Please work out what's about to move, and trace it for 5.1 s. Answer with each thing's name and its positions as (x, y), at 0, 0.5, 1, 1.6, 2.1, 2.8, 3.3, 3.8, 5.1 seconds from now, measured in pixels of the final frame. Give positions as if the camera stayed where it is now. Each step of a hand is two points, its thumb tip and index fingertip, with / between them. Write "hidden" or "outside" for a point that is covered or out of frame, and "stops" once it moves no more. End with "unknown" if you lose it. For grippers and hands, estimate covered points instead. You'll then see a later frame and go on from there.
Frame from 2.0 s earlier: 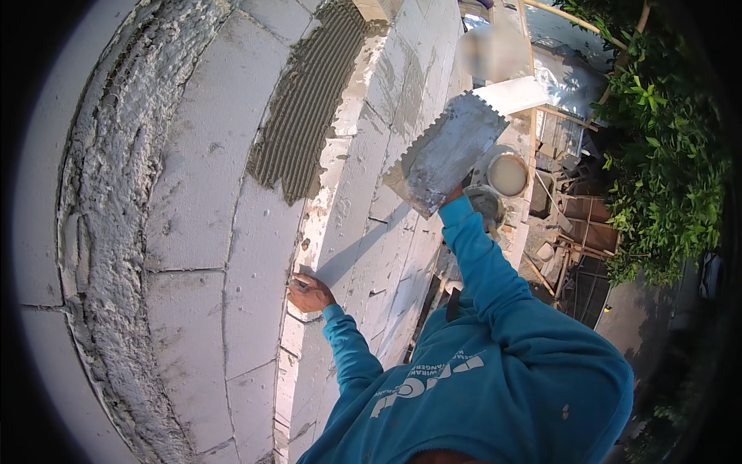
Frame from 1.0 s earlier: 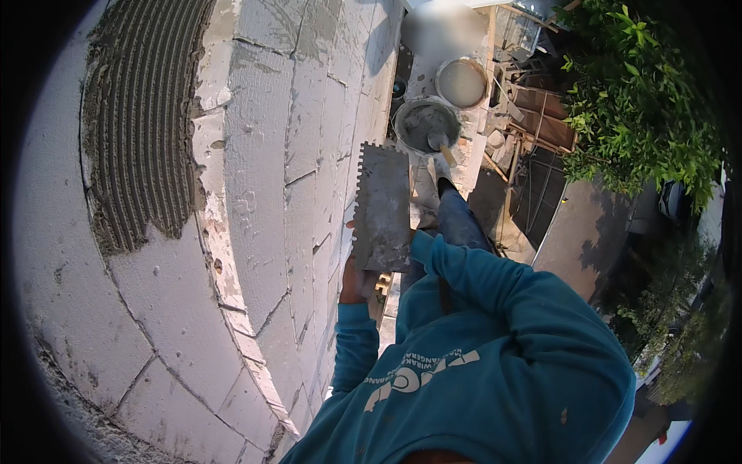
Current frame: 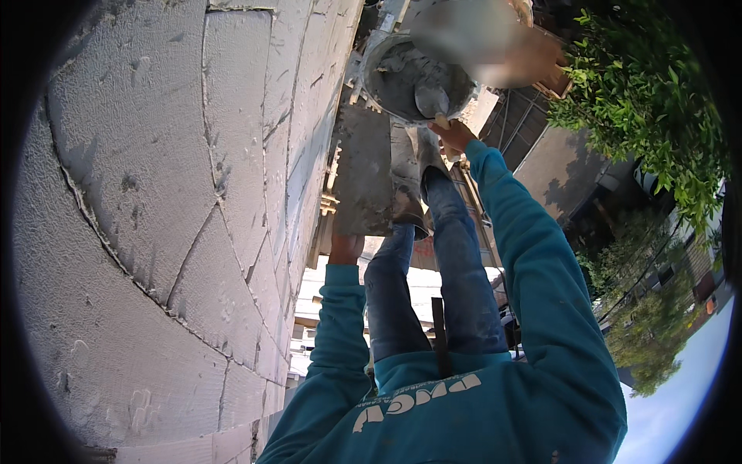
notched steel trowel: (364, 171) (368, 163) (361, 181) (360, 176) (349, 190) (344, 246) (319, 270) (308, 307) (317, 293)
pointed trowel with wooden handle: (432, 102) (464, 103) (432, 95) (430, 109) (427, 81) (76, 290) (75, 393) hidden (107, 52)
left hand: (360, 220)/(358, 200) (369, 210)/(368, 192) (363, 226)/(359, 209) (365, 224)/(360, 208) (364, 245)/(352, 227) (364, 284)/(360, 271) (350, 298)/(336, 287) (336, 328)/(324, 319) (354, 320)/(327, 307)
right hand: (433, 121)/(445, 134) (481, 147)/(489, 128) (466, 118)/(458, 102) (474, 139)/(473, 123) (491, 206)/(497, 162) (246, 408)/(123, 446) unknown

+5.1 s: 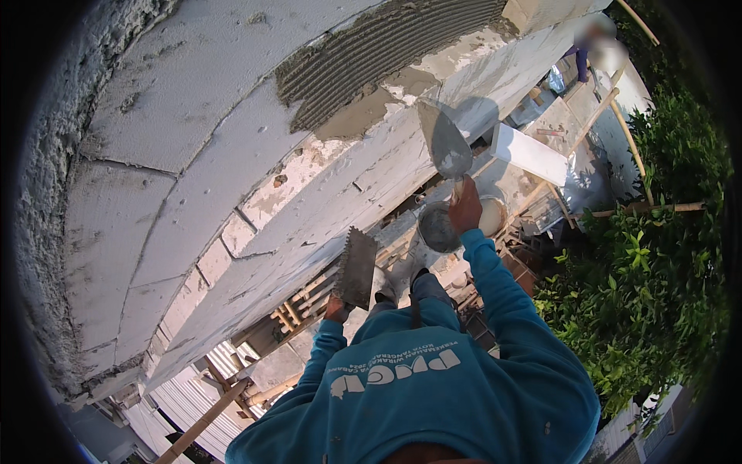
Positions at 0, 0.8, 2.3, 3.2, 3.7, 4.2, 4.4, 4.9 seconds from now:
notched steel trowel: (356, 268) (372, 254) hidden (360, 280) (370, 260) (376, 249) (379, 243) (368, 248)
pointed trowel with wooden handle: (446, 143) (454, 137) (448, 240) (456, 220) (513, 58) (522, 69) (525, 50) (504, 62)
left hand: (357, 302)/(353, 280) (371, 289)/(369, 269) unknown
right hand: (452, 191)/(465, 173) (472, 182)/(467, 182) (452, 256)/(453, 254) (466, 248)/(470, 243) (522, 106)/(530, 92) (537, 121)/(542, 105) (536, 96)/(540, 84) (523, 112)/(523, 98)

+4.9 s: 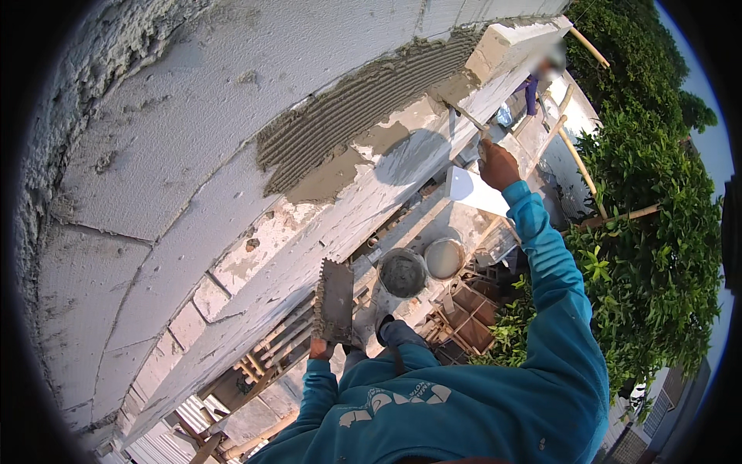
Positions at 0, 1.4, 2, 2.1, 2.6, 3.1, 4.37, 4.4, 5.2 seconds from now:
notched steel trowel: (335, 302) (315, 312) (323, 310) (319, 310) (310, 318) (312, 316) hidden hidden hidden
pointed trowel with wooden handle: (466, 115) (469, 108) (425, 140) (419, 145) (394, 170) (380, 184) (319, 225) (319, 230) (354, 209)
left hand: (336, 336)/(335, 321) (322, 346)/(317, 332) (328, 345)/(322, 329) (324, 346)/(319, 329) (317, 351)/(312, 335) (316, 350)/(312, 334) unknown
right hand: (483, 162)/(483, 149) (466, 153)/(477, 142) (442, 194)/(447, 168) (432, 202)/(439, 174) (413, 229)/(417, 203) (396, 246)/(402, 218) (338, 280)/(345, 266) (336, 283)/(343, 268) (355, 249)/(345, 265)

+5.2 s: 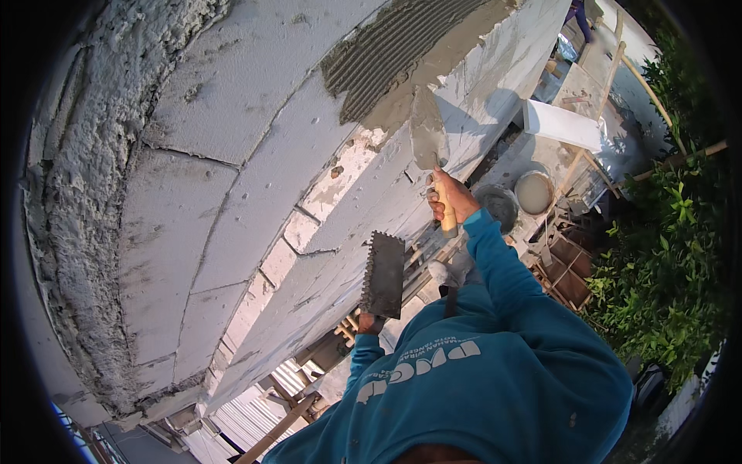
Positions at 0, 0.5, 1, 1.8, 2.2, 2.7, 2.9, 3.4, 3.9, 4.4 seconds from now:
notched steel trowel: hidden hidden hidden (393, 267) (386, 265) (397, 253) (404, 261) (432, 249) (461, 218) (467, 197)
pointed trowel with wooden handle: (428, 130) (427, 103) (456, 147) (478, 90) (468, 103) (514, 165) (536, 205) (523, 239) (518, 223) (508, 227)
right hand: (436, 167)/(429, 185) (425, 157)/(436, 142) (480, 195)/(482, 175) (513, 135)/(509, 111) (490, 157)/(495, 130) (513, 224)/(528, 206) (532, 250)/(544, 243) (523, 270)/(532, 265) (532, 243)/(536, 238) (525, 232)/(524, 228)

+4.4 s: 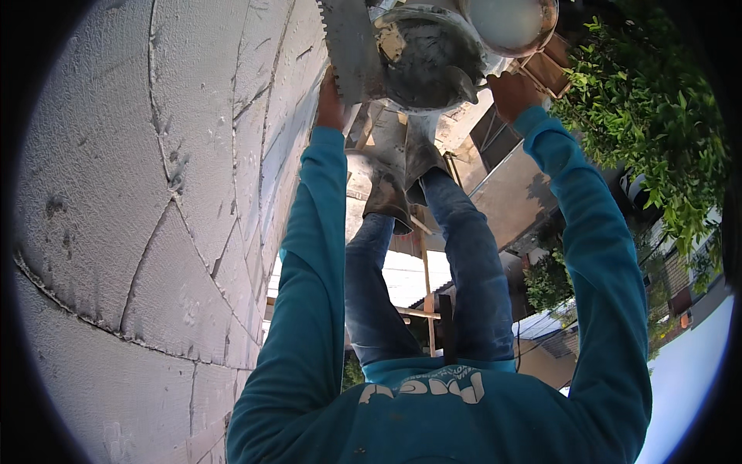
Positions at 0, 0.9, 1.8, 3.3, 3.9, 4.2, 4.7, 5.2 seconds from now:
notched steel trowel: (351, 44) (406, 41) (480, 67) hidden (495, 22) stops
pointed trowel with wooden handle: (461, 84) (434, 101) (487, 149) (580, 104) (546, 88) (516, 53) (539, 52) hidden
bucket of grey mortar: (424, 58) (444, 56) (397, 143) outside outside stops
left hand: (348, 92)/(335, 67) (387, 83)/(388, 72) (340, 88)/(360, 73) outside (463, 30)/(450, 42) (449, 36)/(434, 40) (345, 123)/(340, 128) (298, 147)/(297, 135)
right hand: (502, 94)/(497, 85) (450, 127)/(453, 107) (500, 215)/(513, 195) (566, 154)/(569, 153) (544, 134)/(552, 128) (520, 92)/(529, 87) (538, 99)/(546, 95) unknown

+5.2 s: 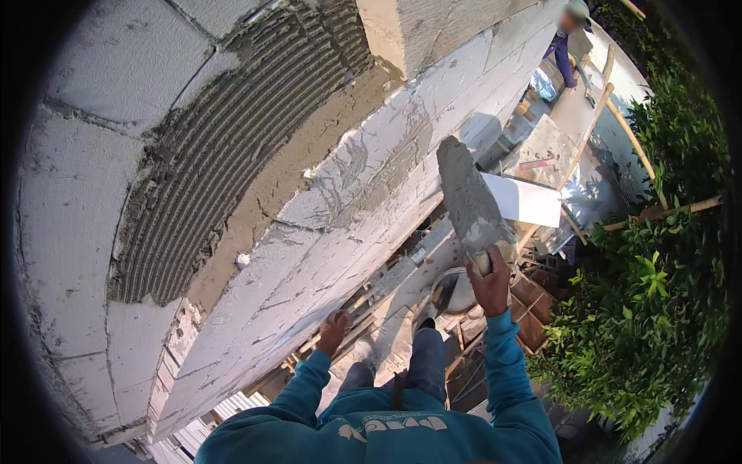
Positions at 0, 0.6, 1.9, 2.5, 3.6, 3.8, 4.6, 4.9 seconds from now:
pointed trowel with wooden handle: (471, 200) (431, 38) (458, 45) (462, 145) (514, 267) (501, 261) (499, 264) (541, 220)
white rectangular block: (521, 201) (521, 201) (521, 201) (521, 201) (521, 201) (521, 201) (497, 212) (495, 208)
left hand: (347, 316)/(345, 313) (354, 306)/(358, 302) (340, 316)/(346, 316) (342, 321)/(345, 322) (469, 254)/(458, 244) (473, 246)/(466, 238) (465, 210)/(452, 205) (471, 191)/(464, 193)
right hand: (466, 262)/(479, 253) (481, 101)/(465, 119) (476, 136)/(489, 155) (465, 215)/(464, 216) (508, 287)/(518, 284) (495, 277)/(501, 273) (496, 280)/(498, 279) (527, 248)/(535, 245)

